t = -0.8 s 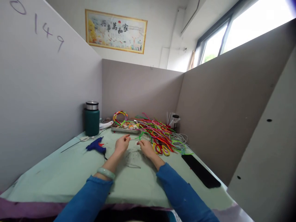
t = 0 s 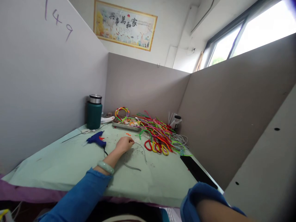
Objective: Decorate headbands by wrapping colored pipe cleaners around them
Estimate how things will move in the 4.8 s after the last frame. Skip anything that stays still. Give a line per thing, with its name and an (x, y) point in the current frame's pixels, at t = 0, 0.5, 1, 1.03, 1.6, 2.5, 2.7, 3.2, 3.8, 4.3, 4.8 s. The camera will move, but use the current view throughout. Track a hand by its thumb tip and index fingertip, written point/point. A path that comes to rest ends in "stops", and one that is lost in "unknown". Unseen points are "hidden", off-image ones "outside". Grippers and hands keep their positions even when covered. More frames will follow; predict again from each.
thin gray headband: (129, 150) (129, 151) (129, 152) (129, 152) (129, 153) (125, 154) stops
pink pipe cleaner: hidden hidden hidden hidden (160, 128) (147, 129) (150, 130) (152, 138) (145, 141) (132, 152) (125, 156)
left hand: (133, 142)/(134, 143) (133, 144)/(136, 144) (133, 147)/(135, 147) (133, 147)/(135, 147) (133, 147)/(134, 148) (140, 141)/(138, 144) (141, 141)/(139, 144) (143, 149)/(141, 153) (142, 144)/(141, 149) (142, 145)/(139, 148) (140, 141)/(136, 144)

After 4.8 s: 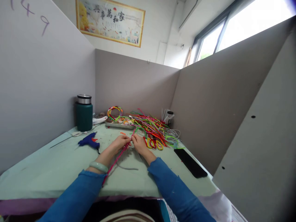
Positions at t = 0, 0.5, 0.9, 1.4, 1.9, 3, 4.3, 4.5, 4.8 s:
pink pipe cleaner: (120, 155) (117, 157) (116, 157) (116, 154) (116, 154) (116, 150) stops
red-handled scissors: (148, 141) (148, 141) (148, 141) (143, 141) (143, 140) (144, 138) (134, 142) stops
left hand: (134, 139)/(131, 142) (133, 138)/(129, 140) (132, 139)/(129, 142) (129, 138)/(127, 139) (128, 136)/(126, 137) (122, 134)/(120, 135) (123, 135)/(121, 133) stops
right hand: (133, 137)/(132, 141) (130, 141)/(129, 143) (133, 138)/(132, 141) (148, 142)/(148, 141) (144, 143)/(145, 142) (141, 140)/(140, 138) (134, 144)/(134, 137) stops

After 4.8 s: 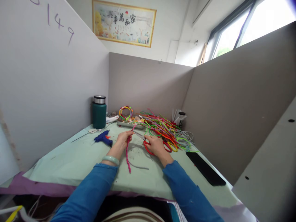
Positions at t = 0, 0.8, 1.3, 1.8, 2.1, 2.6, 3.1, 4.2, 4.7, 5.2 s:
pink pipe cleaner: (127, 149) (127, 149) (128, 152) (127, 153) (126, 157) (125, 158) (125, 159) stops
red-handled scissors: (145, 141) (155, 141) (163, 143) stops
left hand: (133, 133)/(133, 132) (133, 131)/(131, 133) (142, 135)/(138, 138) (141, 136)/(140, 138) (142, 137)/(141, 141) stops
right hand: (146, 143)/(145, 137) (157, 142)/(157, 139) (146, 136)/(144, 134) (147, 135)/(147, 137) (146, 135)/(144, 138) (144, 137)/(144, 140) stops

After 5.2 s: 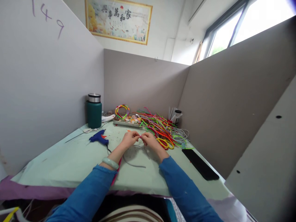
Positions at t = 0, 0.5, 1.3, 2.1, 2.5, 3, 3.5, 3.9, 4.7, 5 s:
pink pipe cleaner: (121, 160) (121, 160) (122, 158) (122, 158) (124, 157) (123, 157) (121, 159) (123, 158) (119, 167) (120, 159)

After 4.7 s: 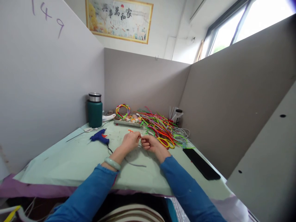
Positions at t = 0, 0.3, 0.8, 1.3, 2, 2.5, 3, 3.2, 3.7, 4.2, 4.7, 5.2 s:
pink pipe cleaner: (119, 166) (121, 158) (121, 157) (117, 173) (123, 155) (139, 139) (122, 156) (122, 156) (141, 139) (123, 155) (141, 138) (124, 155)

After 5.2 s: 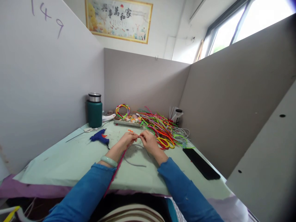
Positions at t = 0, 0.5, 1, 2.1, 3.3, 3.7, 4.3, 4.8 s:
pink pipe cleaner: (123, 155) (120, 161) (124, 154) (124, 153) (123, 154) (124, 153) (126, 151) (128, 150)
left hand: (139, 136)/(136, 139) (142, 139)/(139, 142) (141, 136)/(138, 141) (142, 137)/(139, 141) (142, 138)/(141, 143) (144, 141)/(141, 145) (142, 136)/(139, 142) (142, 137)/(141, 141)
right hand: (141, 137)/(140, 137) (141, 136)/(142, 140) (142, 134)/(141, 136) (142, 133)/(144, 137) (143, 132)/(142, 135) (142, 133)/(145, 139) (142, 133)/(141, 137) (143, 132)/(145, 137)

